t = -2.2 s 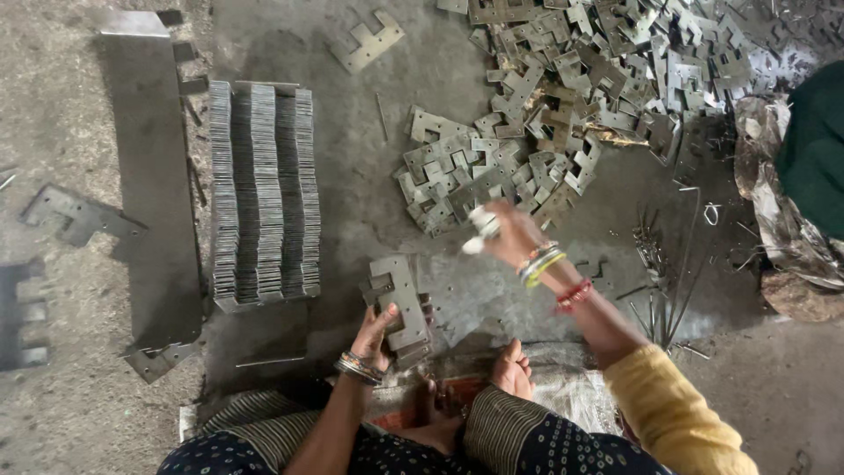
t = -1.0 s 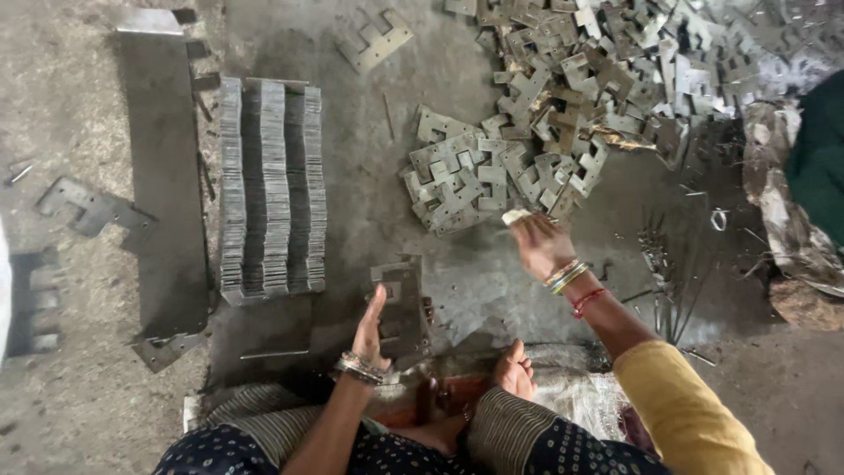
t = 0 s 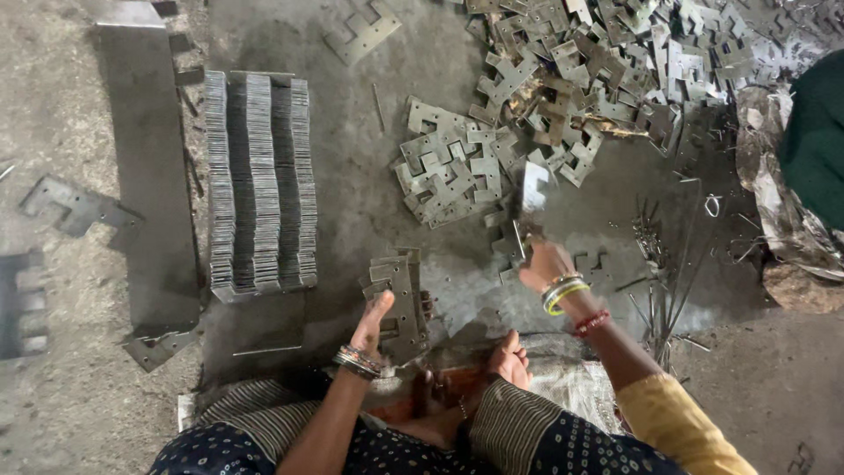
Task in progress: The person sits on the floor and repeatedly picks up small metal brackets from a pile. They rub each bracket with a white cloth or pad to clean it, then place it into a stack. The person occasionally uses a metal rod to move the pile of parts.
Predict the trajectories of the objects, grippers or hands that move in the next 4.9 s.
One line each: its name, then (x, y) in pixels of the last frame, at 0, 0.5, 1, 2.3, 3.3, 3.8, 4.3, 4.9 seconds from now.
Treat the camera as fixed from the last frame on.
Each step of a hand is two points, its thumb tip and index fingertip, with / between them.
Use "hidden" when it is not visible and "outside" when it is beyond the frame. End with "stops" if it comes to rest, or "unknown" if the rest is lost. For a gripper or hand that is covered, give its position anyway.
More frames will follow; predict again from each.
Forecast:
small stack of metal brackets: (398, 303) (402, 305) (401, 307) (398, 308) (399, 297) (402, 314) (401, 285) (397, 294)
notched grey metal bracket: (508, 244) (475, 270) (480, 260) (480, 260) (401, 278) hidden hidden hidden
left hand: (387, 292)/(407, 293) (403, 303)/(400, 287) (394, 295)/(406, 289) (391, 289)/(407, 288) (406, 296)/(403, 282) (423, 303)/(417, 288) (351, 247)/(361, 238) (311, 278)/(258, 222)
right hand: (525, 264)/(532, 247) (502, 288)/(494, 260) (562, 235)/(537, 210) (530, 231)/(526, 214) (462, 278)/(470, 247) (450, 305)/(433, 268) (419, 290)/(429, 242) (412, 295)/(411, 257)

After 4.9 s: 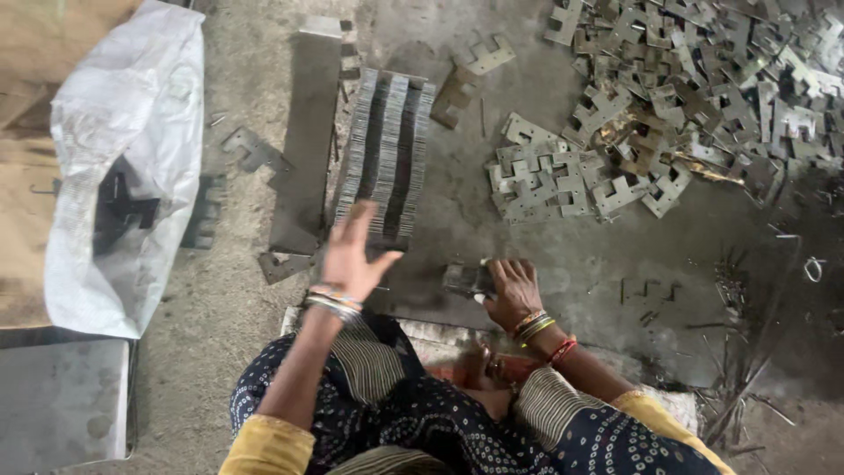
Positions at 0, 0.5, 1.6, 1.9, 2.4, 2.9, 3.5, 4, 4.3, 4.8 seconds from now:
small stack of metal brackets: (472, 281) (456, 273) (362, 265) (360, 269) (354, 316) (354, 316) (354, 316) hidden hidden hidden
thin metal rods: (745, 363) (745, 363) (745, 363) (745, 363) (745, 363) (745, 363) (719, 284) (746, 256) (763, 238) (795, 205)
left hand: (403, 258)/(375, 204) (356, 249)/(329, 189) (323, 228)/(333, 214) (314, 224)/(323, 211) (324, 231)/(323, 208) (296, 330)/(262, 309) (348, 380)/(323, 339) (485, 427)/(478, 318) (535, 373)/(527, 285) (380, 297)/(367, 235)
right hand: (481, 297)/(487, 262) (462, 295)/(481, 270) (386, 280)/(416, 228) (404, 284)/(425, 225) (417, 290)/(418, 241) (566, 309)/(576, 283) (676, 305)/(692, 289) (662, 328)/(675, 326) (679, 341)/(697, 343) (770, 267)/(794, 252)

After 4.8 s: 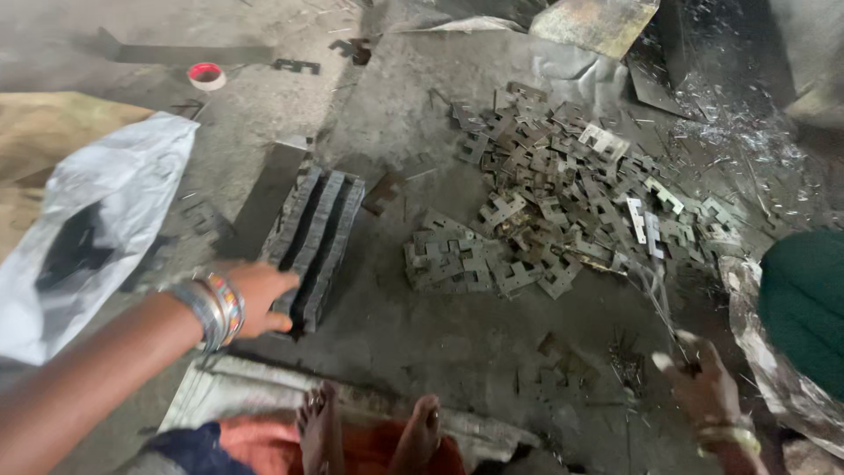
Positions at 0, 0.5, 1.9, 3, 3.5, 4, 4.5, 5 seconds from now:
thin metal rods: (655, 301) (573, 155) (477, 225) (479, 194) (451, 180) (490, 227) (437, 197) (483, 240)
left hand: (288, 326)/(290, 284) (277, 333)/(282, 304) (359, 339)/(374, 312) (335, 348)/(340, 346) (337, 364)/(342, 352) (334, 365)/(345, 342) (334, 358)/(341, 335) (336, 355)/(348, 333)
right hand: (668, 363)/(687, 351) (569, 195)/(587, 187) (524, 310)/(527, 294) (512, 270)/(515, 256) (478, 255)/(486, 240) (545, 308)/(550, 294) (490, 280)/(487, 267) (549, 330)/(548, 308)

